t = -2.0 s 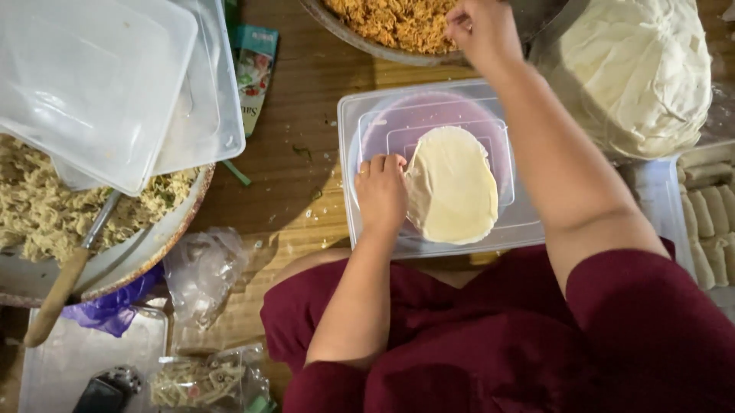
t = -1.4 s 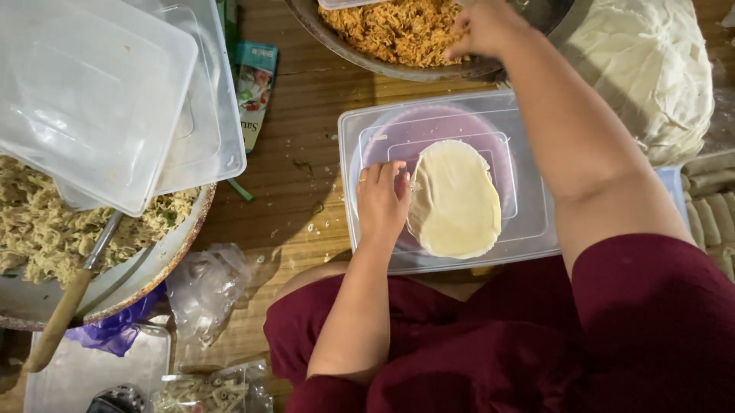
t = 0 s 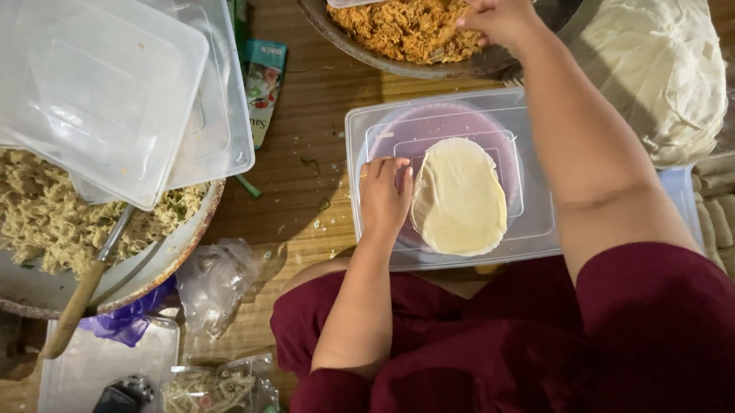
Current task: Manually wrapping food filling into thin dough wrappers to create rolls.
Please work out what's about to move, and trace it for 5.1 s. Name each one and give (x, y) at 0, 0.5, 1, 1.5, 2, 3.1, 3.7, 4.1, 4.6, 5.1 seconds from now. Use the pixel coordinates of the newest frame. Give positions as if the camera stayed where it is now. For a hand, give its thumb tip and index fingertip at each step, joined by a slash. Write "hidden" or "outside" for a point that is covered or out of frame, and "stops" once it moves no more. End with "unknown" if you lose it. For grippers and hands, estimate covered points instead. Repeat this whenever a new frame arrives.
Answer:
thin dough wrapper: (458, 197) (458, 197) (458, 197) (458, 197) (458, 197) (458, 197) (444, 185) (450, 180) (455, 179) (466, 179)
portion of orange shredded filling: (466, 23) (478, 151) (473, 211) (478, 215) (469, 217) (461, 216) (450, 210) hidden hidden hidden
left hand: (407, 175)/(405, 165) (410, 179)/(410, 167) (458, 217)/(458, 208) (461, 223)/(462, 217) (453, 221)/(442, 213) (449, 230)/(444, 209) (433, 236)/(432, 228) (435, 216)/(433, 210) (423, 225)/(424, 224) (474, 252)/(471, 215)
right hand: (460, 23)/(466, 25) (474, 168)/(478, 154) (491, 222)/(489, 215) (512, 219)/(501, 210) (494, 115)/(490, 111) (476, 222)/(468, 212) (470, 235)/(474, 230) (455, 223)/(455, 217) (457, 233)/(450, 216) (512, 221)/(512, 216)

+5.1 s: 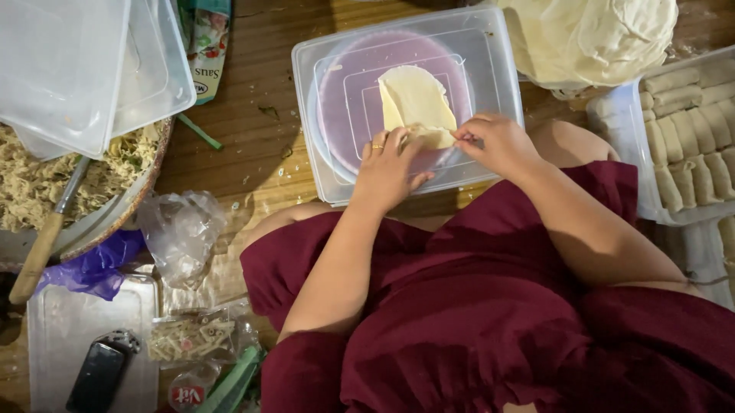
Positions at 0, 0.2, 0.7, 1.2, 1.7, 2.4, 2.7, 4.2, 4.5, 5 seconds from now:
thin dough wrapper: (418, 110) (418, 110) (418, 109) (412, 112) (415, 112) (416, 116) (413, 110) (414, 75) (416, 68) (428, 103)
left hand: (427, 179)/(421, 143) (435, 176)/(428, 137) (418, 171)/(416, 138) (431, 176)/(425, 136) (414, 160)/(413, 137) (411, 167)/(406, 135) (403, 151)/(401, 132) (395, 80)/(388, 75) (402, 82)/(400, 58) (386, 86)/(430, 84)
right hand: (461, 144)/(460, 139) (453, 140)/(452, 136) (438, 145)/(435, 141) (450, 128)/(441, 119) (426, 157)/(428, 135) (422, 161)/(429, 127) (423, 149)/(423, 132) (435, 77)/(430, 69) (429, 81)/(421, 55) (435, 82)/(434, 57)

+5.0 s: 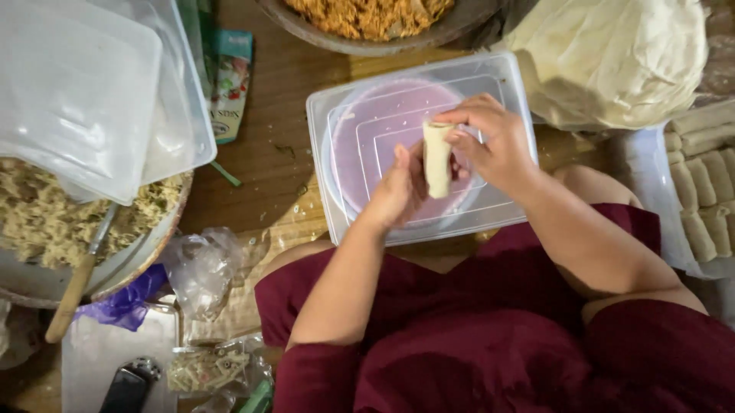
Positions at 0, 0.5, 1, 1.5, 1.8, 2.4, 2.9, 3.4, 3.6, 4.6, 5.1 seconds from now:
thin dough wrapper: (436, 158) (512, 268) outside (698, 215) outside hidden hidden hidden hidden hidden hidden
thin dough wrapper: hidden hidden hidden hidden hidden (653, 80) (664, 77) (663, 71) (651, 66) (576, 38) (454, 264)
left hand: (395, 144)/(440, 134) (467, 273)/(480, 216) (327, 282)/(348, 257) (306, 265)/(340, 245) (332, 279)/(366, 255) (313, 274)/(357, 255) (313, 274)/(355, 253) (308, 272)/(353, 256) (310, 274)/(354, 256) (307, 269)/(321, 255) (436, 328)/(442, 321)
right hand: (443, 141)/(442, 116) (524, 294)/(508, 266) outside (679, 236)/(680, 230) outside (718, 125)/(715, 123) outside outside/(733, 103) (720, 90)/(727, 90) (725, 14)/(692, 10) (501, 307)/(483, 288)

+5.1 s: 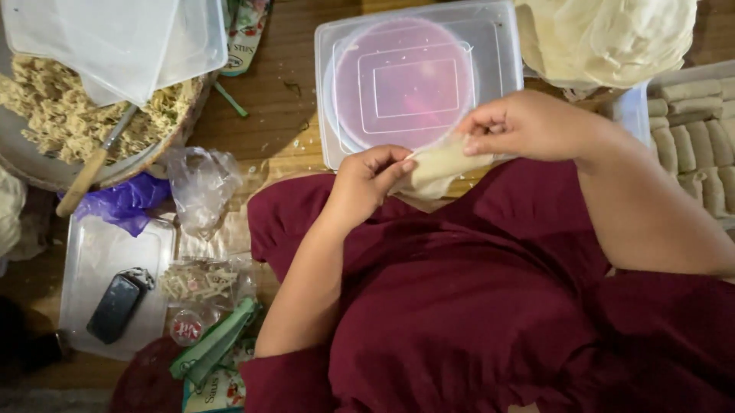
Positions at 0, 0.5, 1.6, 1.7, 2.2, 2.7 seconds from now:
thin dough wrapper: (441, 168) (416, 115) (428, 87) stops
left hand: (410, 167)/(416, 163) (386, 92)/(386, 90) (361, 58)/(356, 50) (362, 61)/(355, 49) (345, 34)/(339, 22) (344, 35)/(342, 29)
right hand: (470, 149)/(458, 142) (457, 77)/(452, 76) outside outside outside outside

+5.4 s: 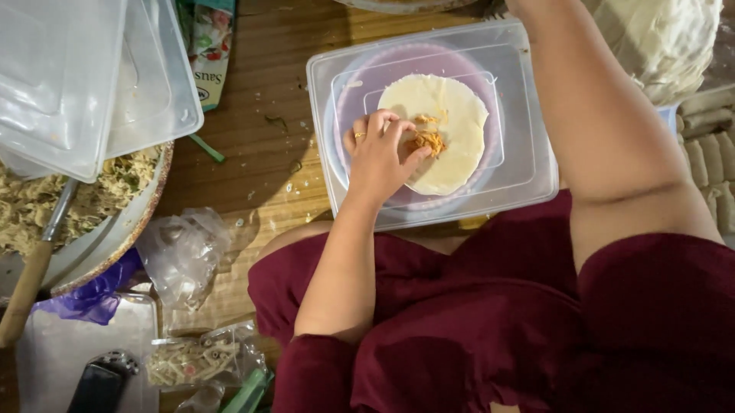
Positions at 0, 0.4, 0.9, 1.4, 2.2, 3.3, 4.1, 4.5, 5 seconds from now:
thin dough wrapper: (435, 133) (435, 133) (435, 133) (435, 133) (435, 133) (435, 133) (419, 122) (424, 117) (427, 112)
left hand: (427, 152)/(410, 131) (437, 149)/(419, 122) (429, 149)/(421, 144) (430, 151)/(424, 138) (412, 167)/(401, 129) (408, 154)/(410, 147) (412, 172)/(405, 163) (405, 149)/(401, 146) (388, 162)/(388, 162)
right hand: outside (452, 141)/(445, 132) (463, 97)/(454, 86) (445, 146)/(443, 133) (430, 106)/(430, 88) (466, 100)/(465, 98) (454, 149)/(450, 144) (445, 149)/(443, 142) (424, 165)/(417, 154)

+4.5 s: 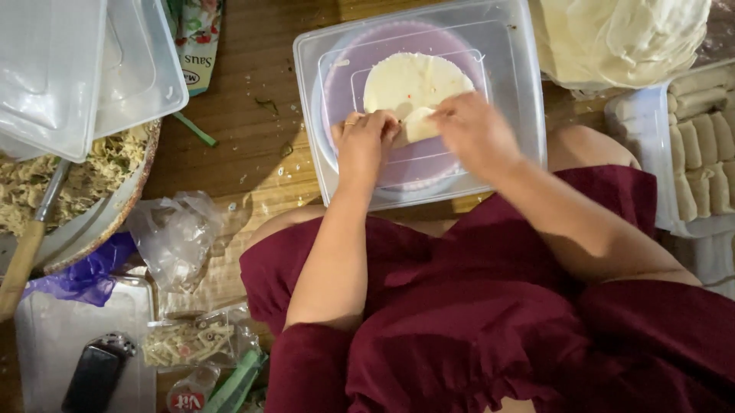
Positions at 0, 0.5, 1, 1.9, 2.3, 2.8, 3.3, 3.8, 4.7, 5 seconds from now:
thin dough wrapper: (418, 98) (421, 92) (432, 94) (417, 93) (416, 88) (417, 91) (418, 82) (416, 73) (426, 59) (437, 58)
left hand: (397, 130)/(393, 125) (380, 141)/(380, 141) (426, 159)/(423, 130) (437, 161)/(429, 111) (436, 159)/(431, 119) (413, 146)/(413, 129) (413, 135)/(406, 111) (405, 100)/(411, 84) (410, 79)/(403, 61) (409, 90)/(412, 49)
right hand: (438, 128)/(436, 120) (417, 145)/(409, 133) (476, 130)/(474, 124) (444, 107)/(441, 99) (446, 95)/(442, 83) (428, 138)/(432, 119) (436, 118)/(436, 110) (435, 94)/(428, 84) (435, 77)/(430, 52) (445, 67)/(446, 36)

